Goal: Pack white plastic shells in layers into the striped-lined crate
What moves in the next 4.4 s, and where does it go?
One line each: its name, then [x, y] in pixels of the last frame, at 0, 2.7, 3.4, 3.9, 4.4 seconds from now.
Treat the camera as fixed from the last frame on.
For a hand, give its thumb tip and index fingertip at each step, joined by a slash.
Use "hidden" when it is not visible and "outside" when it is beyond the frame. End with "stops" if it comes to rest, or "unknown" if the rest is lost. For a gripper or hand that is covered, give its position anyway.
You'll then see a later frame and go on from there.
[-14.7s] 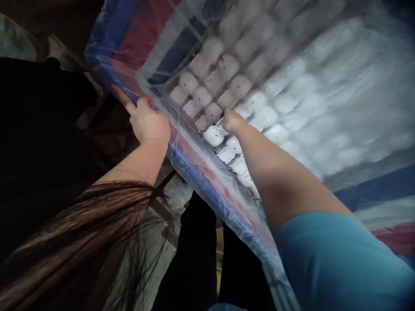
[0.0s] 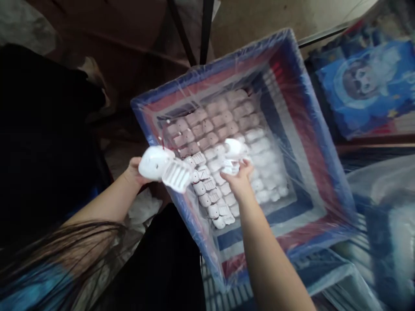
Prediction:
white plastic shell with wires: [235, 153] [180, 142] [179, 141] [171, 140] hidden
white plastic shell with wires: [161, 166] [164, 117] [163, 117] [162, 118] [172, 125]
left hand: [139, 153]/[165, 145] [151, 111]/[165, 109] [149, 110]/[165, 108] [150, 112]/[165, 110] [163, 117]/[163, 113]
right hand: [221, 172]/[238, 157] [181, 141]/[179, 132] [185, 141]/[186, 137] [175, 118]/[168, 105] [177, 121]/[176, 118]

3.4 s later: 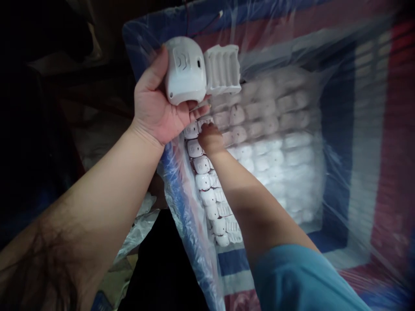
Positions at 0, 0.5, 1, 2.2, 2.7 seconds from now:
white plastic shell with wires: [191, 71] [189, 74] [191, 102] [234, 123] hidden
left hand: [162, 42]/[200, 51] [163, 49]/[199, 55] [188, 75]/[185, 71] [245, 156]/[232, 140] outside
right hand: [205, 131]/[205, 126] [209, 84]/[202, 51] [197, 98]/[195, 94] outside outside

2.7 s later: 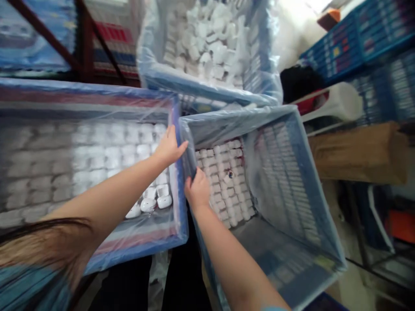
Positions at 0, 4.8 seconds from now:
left hand: [186, 143]/[175, 126] [251, 124]/[237, 107]

